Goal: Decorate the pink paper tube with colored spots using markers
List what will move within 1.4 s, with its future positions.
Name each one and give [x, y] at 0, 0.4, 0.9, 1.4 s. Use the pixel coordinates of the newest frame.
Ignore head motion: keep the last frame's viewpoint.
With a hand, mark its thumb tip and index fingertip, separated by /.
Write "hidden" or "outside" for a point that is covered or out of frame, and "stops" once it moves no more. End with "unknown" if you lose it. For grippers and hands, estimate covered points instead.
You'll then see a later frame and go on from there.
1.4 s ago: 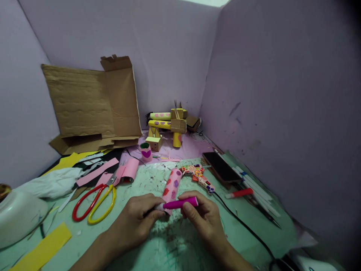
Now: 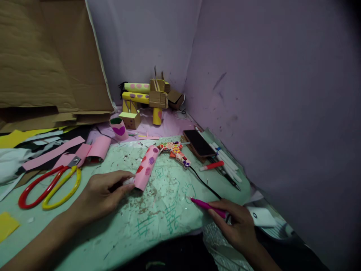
magenta marker: [210, 209] [208, 211] [203, 210] [207, 198]
clear marker cap: [129, 181] [129, 182] [129, 182] [138, 189]
left hand: [132, 184]/[135, 182] [132, 185]/[135, 182] [132, 185]/[135, 181] [135, 191]/[146, 187]
right hand: [209, 210]/[207, 207] [211, 218]/[205, 211] [216, 219]/[202, 217] [206, 202]/[203, 195]

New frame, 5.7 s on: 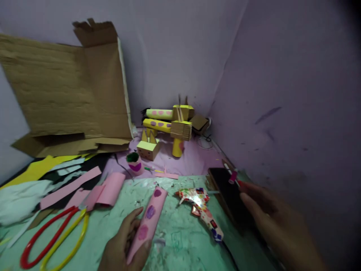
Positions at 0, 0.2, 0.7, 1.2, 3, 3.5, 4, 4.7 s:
long pink spotted paper tube: [148, 224] [139, 230] [111, 226] [80, 222] stops
short pink tube with a heart: [135, 163] [135, 163] [135, 163] [132, 162] [210, 184] [209, 186] [191, 203] [161, 222]
cardboard cat head box: [148, 148] [148, 148] [148, 148] [148, 148] hidden hidden [151, 155] [154, 196]
plain pink paper roll: [110, 190] [110, 190] [110, 190] [111, 188] hidden hidden hidden [80, 195]
left hand: [141, 235]/[141, 209] [140, 245]/[137, 213] [111, 243]/[126, 216] [110, 198]/[103, 184] unknown
right hand: [238, 191]/[235, 184] [177, 215]/[177, 193] [153, 175]/[164, 162] [122, 172]/[127, 151] [212, 183]/[208, 168] [210, 186]/[206, 172] [187, 214]/[186, 189] [152, 237]/[153, 213]

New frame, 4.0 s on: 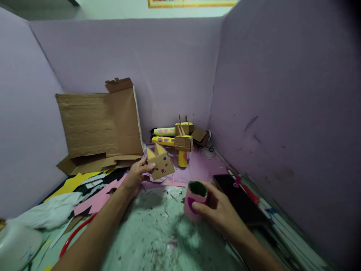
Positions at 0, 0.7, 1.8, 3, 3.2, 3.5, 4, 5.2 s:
short pink tube with a heart: [195, 200] [173, 222] [174, 227] [169, 238] [169, 237] [170, 232] [172, 222] [153, 229]
cardboard cat head box: [161, 165] [165, 199] [171, 200] [163, 193] [163, 193] [160, 189] [143, 187] [131, 183]
left hand: [156, 164]/[157, 160] [161, 210]/[156, 177] [165, 218]/[163, 181] [157, 197]/[161, 190] [158, 198]/[161, 190] [155, 193]/[157, 187] [129, 185]/[141, 188] [118, 186]/[133, 184]
right hand: [191, 205]/[189, 187] [166, 231]/[165, 212] [164, 237]/[170, 206] [167, 232]/[164, 223] [167, 233]/[164, 223] [168, 250]/[162, 219] [170, 228]/[173, 213] [204, 216]/[209, 216]

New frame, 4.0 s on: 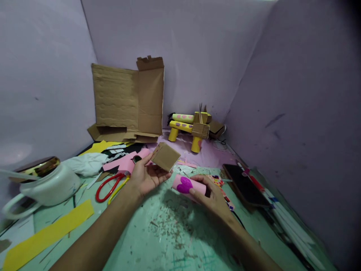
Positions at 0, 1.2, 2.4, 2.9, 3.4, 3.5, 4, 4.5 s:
short pink tube with a heart: [188, 187] [173, 187] stops
cardboard cat head box: [165, 157] [156, 151] [174, 169] stops
colorful patterned glue gun: [218, 185] [213, 181] [221, 163] [226, 158] [247, 153] [247, 153] [236, 154] [215, 160]
crumpled white tissue: [86, 163] [86, 163] [86, 163] [103, 157] [201, 220] [242, 246] [213, 217] [188, 215]
left hand: [155, 153]/[164, 157] [145, 152]/[158, 153] [157, 159]/[160, 168] [119, 152]/[122, 159] unknown
right hand: [189, 189]/[190, 181] [214, 190]/[218, 192] [213, 174]/[221, 187] [220, 171]/[219, 172] [240, 164]/[235, 161] [241, 163]/[238, 162] [231, 165]/[227, 163] [210, 171]/[210, 168]

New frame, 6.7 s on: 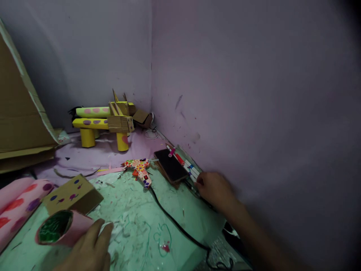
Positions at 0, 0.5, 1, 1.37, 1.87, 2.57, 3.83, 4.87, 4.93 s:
short pink tube with a heart: [65, 229] [65, 229] [65, 229] [65, 229] [65, 229] [65, 229] [65, 229] [80, 236] [85, 234]
colorful patterned glue gun: [139, 168] [139, 168] [139, 168] [139, 168] [138, 169] [129, 143] [125, 159] [127, 165] [127, 165]
crumpled white tissue: hidden hidden [118, 236] [116, 243] [116, 243] [116, 243] outside outside outside
right hand: [198, 183]/[198, 186] [197, 180]/[200, 183] [197, 179]/[200, 182] [167, 178]/[165, 181] [136, 181]/[146, 176] [123, 164]/[136, 162] [120, 175]/[125, 181] [118, 185]/[121, 175] [119, 184]/[122, 174]

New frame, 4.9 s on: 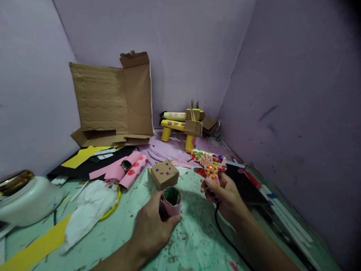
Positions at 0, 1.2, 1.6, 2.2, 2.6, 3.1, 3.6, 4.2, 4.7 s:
cardboard cat head box: [164, 174] [168, 168] [176, 165] [159, 164] [154, 162] [163, 151] [169, 155] stops
colorful patterned glue gun: [209, 164] [195, 155] [205, 154] [201, 153] [192, 164] [201, 161] [193, 167] stops
left hand: [176, 217]/[171, 197] [170, 184]/[160, 164] [164, 175]/[154, 155] [155, 165]/[155, 161] [143, 164]/[149, 165] [151, 152]/[161, 157] [157, 152]/[167, 161] stops
right hand: [205, 178]/[201, 170] [186, 165]/[188, 161] [194, 164]/[190, 164] [195, 159]/[191, 163] [188, 174]/[190, 184] [194, 171]/[188, 171] [189, 177]/[184, 174] stops

